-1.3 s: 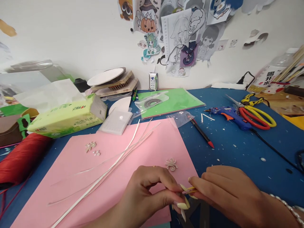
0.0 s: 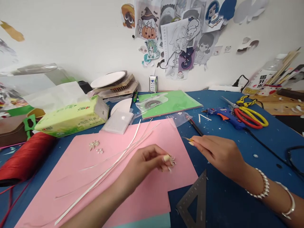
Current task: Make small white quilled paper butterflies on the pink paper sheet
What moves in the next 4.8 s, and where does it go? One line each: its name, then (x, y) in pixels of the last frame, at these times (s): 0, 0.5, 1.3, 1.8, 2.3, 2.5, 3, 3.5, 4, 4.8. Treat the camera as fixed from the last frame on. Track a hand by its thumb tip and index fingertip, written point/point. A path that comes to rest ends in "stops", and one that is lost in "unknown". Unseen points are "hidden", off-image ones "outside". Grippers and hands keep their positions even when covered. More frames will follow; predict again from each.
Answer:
yellow tweezers: (192, 142) (208, 129) (210, 118) (214, 125) (213, 141) (212, 145) (215, 155) (210, 176) (207, 177) (205, 164)
left hand: (171, 157)/(169, 162) (182, 225)/outside (191, 203)/(188, 198) (169, 167)/(174, 169) (181, 181)/(182, 180) (179, 178)/(180, 176) (173, 172)/(179, 167) (172, 171)/(179, 162) (169, 166)/(176, 160) (169, 163)/(176, 165)
right hand: (198, 144)/(194, 141) (211, 130)/(204, 113) (209, 121)/(199, 123) (201, 128)/(198, 128) (194, 134)/(187, 144) (194, 138)/(186, 149) (189, 153)/(196, 163) (185, 169)/(186, 167) (184, 170)/(184, 168) (183, 162)/(184, 161)

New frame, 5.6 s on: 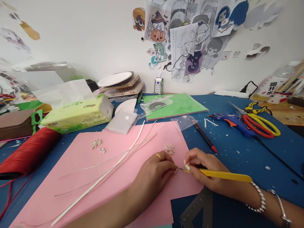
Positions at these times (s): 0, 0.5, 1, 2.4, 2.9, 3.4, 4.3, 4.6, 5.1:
yellow tweezers: (215, 174) (214, 177) (215, 177) (217, 190) (210, 203) (203, 157) (207, 156) (220, 163) (237, 196)
small white paper coil: (177, 168) (176, 169) hidden (177, 169) (178, 169) (179, 170) (183, 176) stops
left hand: (174, 168)/(180, 171) (173, 170)/(179, 172) (175, 173)/(179, 178) (174, 181)/(181, 180) (169, 179)/(184, 180) (172, 174)/(185, 173) (183, 176)/(185, 177) (186, 178)/(186, 178) (188, 182)/(189, 177)
right hand: (189, 168)/(187, 167) (189, 171)/(186, 169) (188, 170)/(185, 167) (187, 173)/(178, 171) (184, 183)/(175, 180) (184, 157)/(177, 152) (188, 155)/(182, 155) (195, 159)/(189, 159) (208, 183)/(203, 178)

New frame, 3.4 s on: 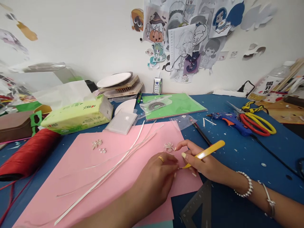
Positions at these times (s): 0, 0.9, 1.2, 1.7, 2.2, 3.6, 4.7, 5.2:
yellow tweezers: (202, 155) (206, 154) (218, 161) (234, 191) (221, 199) hidden (212, 207) (209, 206)
small white paper coil: (179, 168) (183, 174) (184, 174) (184, 174) (186, 178) (182, 170) (184, 185) (186, 189)
left hand: (172, 172)/(185, 171) (183, 174)/(185, 175) (185, 175)/(185, 176) (187, 179)/(188, 175) (189, 183)/(190, 178) (185, 172)/(185, 173) (189, 193)/(190, 185) (189, 197)/(193, 191)
right hand: (184, 156)/(177, 151) (187, 154)/(182, 154) (194, 157)/(189, 157) (206, 179)/(202, 174) (204, 186)/(198, 192) unknown

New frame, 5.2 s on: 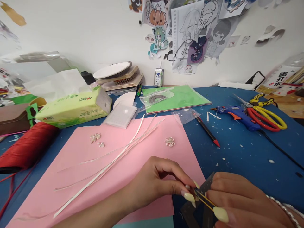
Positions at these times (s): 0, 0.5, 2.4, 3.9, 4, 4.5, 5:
yellow tweezers: (214, 208) (213, 208) (189, 185) (192, 181) stops
left hand: (191, 196)/(196, 191) (190, 190)/(194, 184) (181, 161)/(185, 181) (181, 161)/(174, 175) (182, 162)/(175, 177) (182, 157)/(175, 175) (181, 157)/(175, 176)
right hand: (224, 227)/(209, 225) (218, 217)/(216, 222) (199, 188)/(186, 191) (197, 186)/(187, 189) (198, 186)/(188, 191) (200, 187)/(182, 188) (200, 187)/(185, 186)

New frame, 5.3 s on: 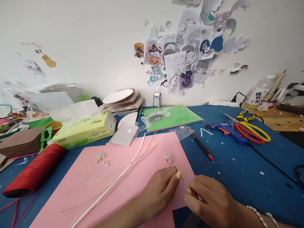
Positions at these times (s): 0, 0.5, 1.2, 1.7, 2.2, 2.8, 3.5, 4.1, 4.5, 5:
yellow tweezers: (191, 192) (194, 190) (214, 195) (207, 204) (204, 205) (213, 196) (217, 197) (215, 202) (214, 205) (215, 206)
small white paper coil: hidden hidden (175, 173) (173, 170) (174, 172) (175, 175) (176, 173) (179, 177) (180, 184) (181, 188)
left hand: (181, 172)/(177, 191) (181, 171)/(177, 191) (177, 173)/(180, 181) (175, 170)/(181, 169) (176, 172)/(181, 176) (180, 176)/(180, 180) (179, 174)/(177, 172) (181, 179)/(182, 177) (184, 187)/(182, 186) (187, 192)/(184, 192)
right hand: (196, 193)/(184, 200) (199, 191)/(189, 196) (203, 184)/(194, 182) (195, 194)/(186, 190) (193, 196)/(185, 192) (199, 183)/(191, 178) (199, 182)/(191, 177) (202, 191)/(193, 185) (202, 196)/(190, 188) (203, 198)/(192, 190)

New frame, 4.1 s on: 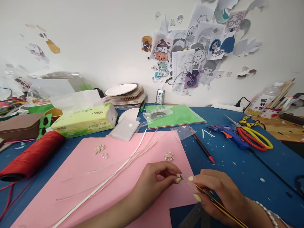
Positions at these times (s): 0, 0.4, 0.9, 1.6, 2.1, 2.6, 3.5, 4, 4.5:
yellow tweezers: (217, 204) (216, 207) (217, 208) (220, 211) (220, 210) (215, 179) (214, 175) (218, 181) (217, 185)
small white paper coil: (179, 175) (180, 182) (180, 186) (182, 189) (181, 189) (182, 188) (184, 183) (184, 187) (182, 186)
left hand: (181, 178)/(182, 176) (183, 186)/(181, 185) (187, 192)/(184, 191) (188, 197)/(186, 184) (191, 197)/(186, 194) (189, 193)/(186, 194) (188, 184)/(184, 189) (188, 187)/(190, 200) (185, 187)/(187, 200)
right hand: (203, 191)/(194, 184) (203, 197)/(191, 188) (205, 198)/(193, 189) (206, 195)/(197, 201) (204, 198)/(198, 200) (192, 172)/(188, 170) (191, 169)/(187, 169) (191, 174)/(187, 176) unknown

